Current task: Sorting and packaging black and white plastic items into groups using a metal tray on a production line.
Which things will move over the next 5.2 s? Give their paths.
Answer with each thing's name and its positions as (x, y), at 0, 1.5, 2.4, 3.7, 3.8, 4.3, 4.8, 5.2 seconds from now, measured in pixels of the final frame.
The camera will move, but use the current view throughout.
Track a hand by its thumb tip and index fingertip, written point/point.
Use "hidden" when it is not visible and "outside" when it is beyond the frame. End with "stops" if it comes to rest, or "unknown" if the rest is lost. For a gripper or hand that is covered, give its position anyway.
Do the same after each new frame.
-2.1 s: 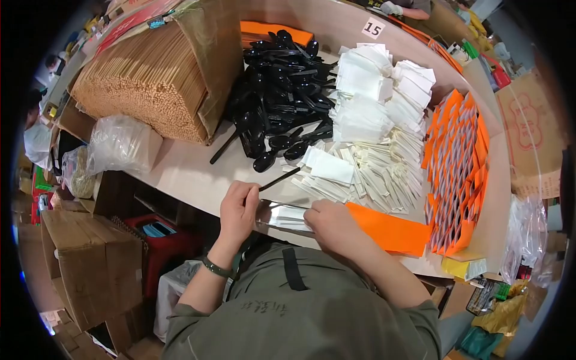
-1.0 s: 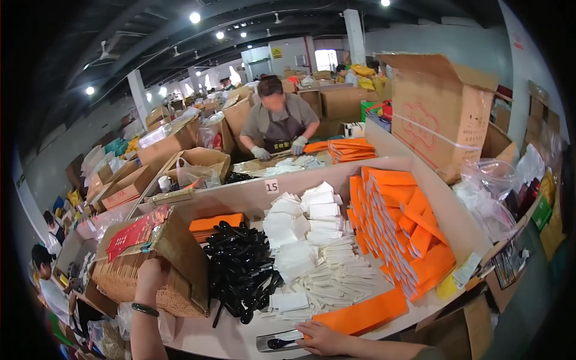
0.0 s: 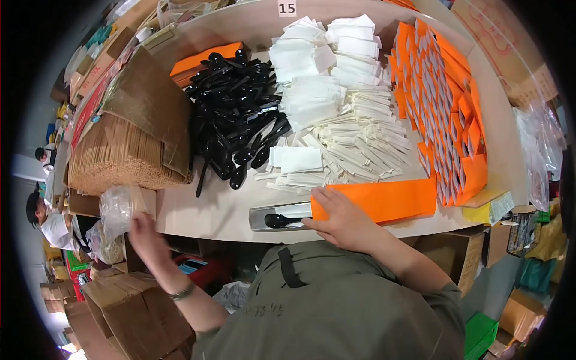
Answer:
metal tray: (286, 217) (316, 201) (297, 221) (281, 221) stops
orange paper sleeve: (374, 201) (486, 147) hidden hidden hidden hidden hidden hidden
orange paper sleeve: hidden (384, 201) (369, 202) (377, 204) (377, 204) (377, 202) (392, 199) (377, 191)
black plastic spoon: hidden hidden hidden (245, 169) (244, 180) (253, 204) (285, 218) (285, 218)
folded white napkin: hidden hidden hidden (292, 156) (288, 157) (275, 219) (285, 214) (285, 214)
left hand: (142, 211)/(147, 213) (298, 245)/(290, 227) (282, 240)/(278, 209) (240, 190)/(236, 179) (234, 190)/(232, 179) (253, 213)/(251, 208) (258, 200)/(256, 196) (139, 122)/(138, 128)
right hand: (319, 232)/(305, 222) (439, 129)/(442, 119) (311, 217)/(319, 216) (316, 166)/(318, 160) (312, 171)/(315, 167) (288, 225)/(289, 213) (317, 230)/(306, 215) (320, 229)/(309, 212)

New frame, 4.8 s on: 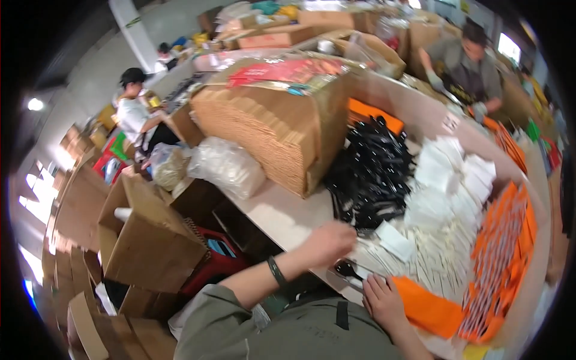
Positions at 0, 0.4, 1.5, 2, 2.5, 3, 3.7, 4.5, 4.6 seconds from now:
metal tray: (356, 278) (356, 278) (356, 278) (371, 268) (386, 251) (389, 277) (361, 277) (359, 272) (359, 272)
orange paper sleeve: (427, 308) (422, 296) (415, 305) (418, 306) (503, 279) hidden hidden hidden hidden
orange paper sleeve: hidden hidden hidden hidden (433, 304) (432, 303) (417, 300) stops
folded white napkin: hidden hidden hidden hidden hidden hidden hidden (378, 247) (356, 272)
pair of wooden chopsticks: hidden hidden (357, 274) (382, 273) hidden hidden hidden hidden hidden
white wrapped toothpick: hidden hidden hidden hidden hidden hidden hidden (386, 252) (355, 271)
left hand: (348, 250)/(349, 247) (303, 120)/(297, 123) (348, 273)/(343, 263) (379, 282)/(384, 274) (349, 269)/(350, 251) (350, 295)/(352, 283) (345, 256)/(351, 237) (330, 230)/(334, 224) (332, 230)/(337, 224)
right hand: (364, 298)/(366, 283) (366, 299)/(369, 282) (366, 301)/(368, 283) (374, 300)/(382, 285) (469, 261)/(475, 261) (386, 291)/(400, 288) (419, 262)/(424, 261) (387, 258)/(389, 260) (368, 279)/(371, 279)

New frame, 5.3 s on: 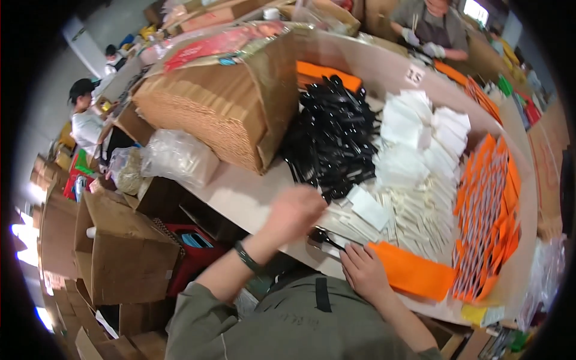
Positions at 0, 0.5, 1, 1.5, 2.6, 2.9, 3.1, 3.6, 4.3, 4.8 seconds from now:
metal tray: (337, 246) (337, 246) (337, 246) (337, 246) (368, 248) (343, 250) (343, 258) (343, 253) (336, 248) (336, 248)
orange paper sleeve: hidden hidden hidden hidden (415, 274) (410, 271) (403, 265) (402, 274) stops
pair of wooden chopsticks: hidden hidden (324, 245) (344, 240) hidden hidden hidden hidden hidden hidden
left hand: (319, 214)/(319, 210) (228, 87)/(227, 80) (285, 229)/(286, 230) (341, 246)/(336, 232) (338, 275)/(339, 257) (316, 265)/(318, 239) (321, 267)/(331, 238) (316, 243)/(317, 225) (335, 183)/(335, 176) (321, 175)/(322, 170)
right hand: (344, 267)/(341, 254) (347, 274)/(346, 258) (358, 275)/(351, 262) (347, 272)/(359, 259) (372, 266)/(382, 262) (367, 257)/(370, 260) (353, 260)/(357, 260) (404, 224)/(405, 223) (418, 233)/(421, 232) (373, 219)/(374, 218)

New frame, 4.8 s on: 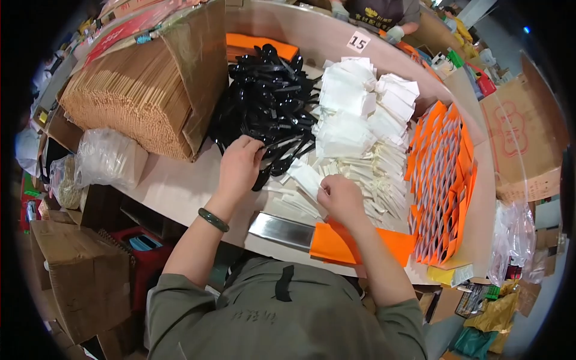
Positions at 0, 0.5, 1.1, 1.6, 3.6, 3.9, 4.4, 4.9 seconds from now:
metal tray: (286, 232) (286, 232) (286, 232) (286, 232) (318, 221) (297, 225) (298, 235) (291, 231)
orange paper sleeve: (362, 247) (368, 243) (376, 246) (369, 244) hidden hidden hidden hidden
orange paper sleeve: hidden hidden hidden hidden (379, 244) (376, 242) (359, 247) (359, 247)
black plastic spoon: (272, 146) (271, 198) (277, 223) (277, 223) hidden hidden hidden hidden
folded white napkin: (309, 180) (278, 228) (290, 221) (290, 221) hidden hidden hidden hidden
left hand: (261, 151)/(262, 145) (265, 203)/(264, 200) (168, 81)/(160, 78) (167, 58)/(153, 58) (292, 259)/(291, 243) (265, 247)/(262, 218) (281, 238)/(285, 205) (264, 155)/(266, 149)
right hand: (323, 191)/(323, 191) (288, 229)/(290, 226) (303, 247)/(300, 235) (310, 252)/(307, 235) (322, 242)/(335, 234) (323, 230)/(328, 231) (362, 212)/(365, 208) (319, 187)/(323, 189)

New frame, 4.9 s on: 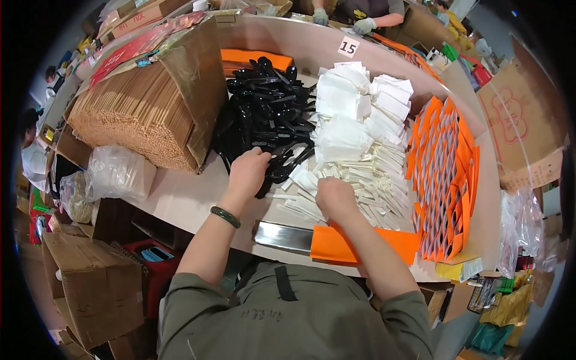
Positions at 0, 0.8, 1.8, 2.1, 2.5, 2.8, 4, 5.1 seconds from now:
metal tray: (290, 238) (290, 238) (290, 238) (290, 238) (290, 238) (292, 221) (261, 210) (271, 209)
black plastic spoon: (274, 157) (295, 240) (289, 237) (289, 237) hidden hidden hidden hidden
folded white napkin: (307, 180) (295, 232) (302, 232) (302, 232) hidden hidden hidden hidden
pair of wooden chopsticks: hidden hidden (140, 87) (277, 232) (290, 224) hidden hidden hidden
left hand: (266, 164)/(267, 157) (277, 237)/(279, 234) (127, 119)/(130, 111) (230, 223)/(230, 222) (280, 228)/(272, 217) (305, 232)/(306, 220) (256, 237)/(242, 224) (257, 237)/(245, 223)
right hand: (321, 191)/(324, 192) (312, 246)/(308, 234) (317, 254)/(310, 243) (319, 254)/(311, 243) (307, 255)/(309, 237) (311, 252)/(316, 235) (463, 163)/(457, 166) (464, 177)/(461, 183)

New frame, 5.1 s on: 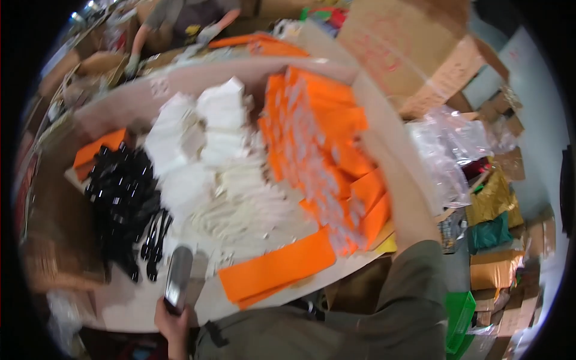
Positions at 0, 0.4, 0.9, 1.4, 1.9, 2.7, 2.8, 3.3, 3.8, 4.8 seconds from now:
metal tray: (177, 281) (267, 287) (204, 286) (204, 297) (191, 297) stops
orange paper sleeve: (277, 266) (279, 259) (280, 263) (264, 275) (264, 275) (267, 269) (271, 269) (276, 264) (287, 258) (270, 269)
black plastic spoon: hidden hidden hidden hidden (165, 223) (145, 268) (159, 275) (191, 295) (196, 298) (196, 298)
folded white napkin: (181, 244) (181, 244) (181, 244) (181, 244) (179, 238) (185, 296) (190, 296) (199, 289) (208, 282) hidden
white wrapped toothpick: hidden hidden hidden hidden hidden (182, 287) (190, 297) hidden hidden hidden
left hand: (184, 308)/(167, 302) (243, 323)/(238, 296) (194, 315)/(179, 295) (206, 290)/(187, 261) (168, 240)/(164, 234) (146, 279)/(144, 275) (155, 287)/(153, 281) (172, 291)/(170, 286) (54, 236)/(53, 238) (188, 291)/(170, 287)
right hand: (356, 134)/(356, 142) (267, 294)/(258, 273) (225, 284)/(236, 280) (250, 235)/(250, 229) (188, 245)/(192, 243) (196, 303)/(196, 298) (197, 300)/(196, 294) (225, 301)/(210, 292) (236, 298)/(224, 291) (224, 306)/(213, 289)

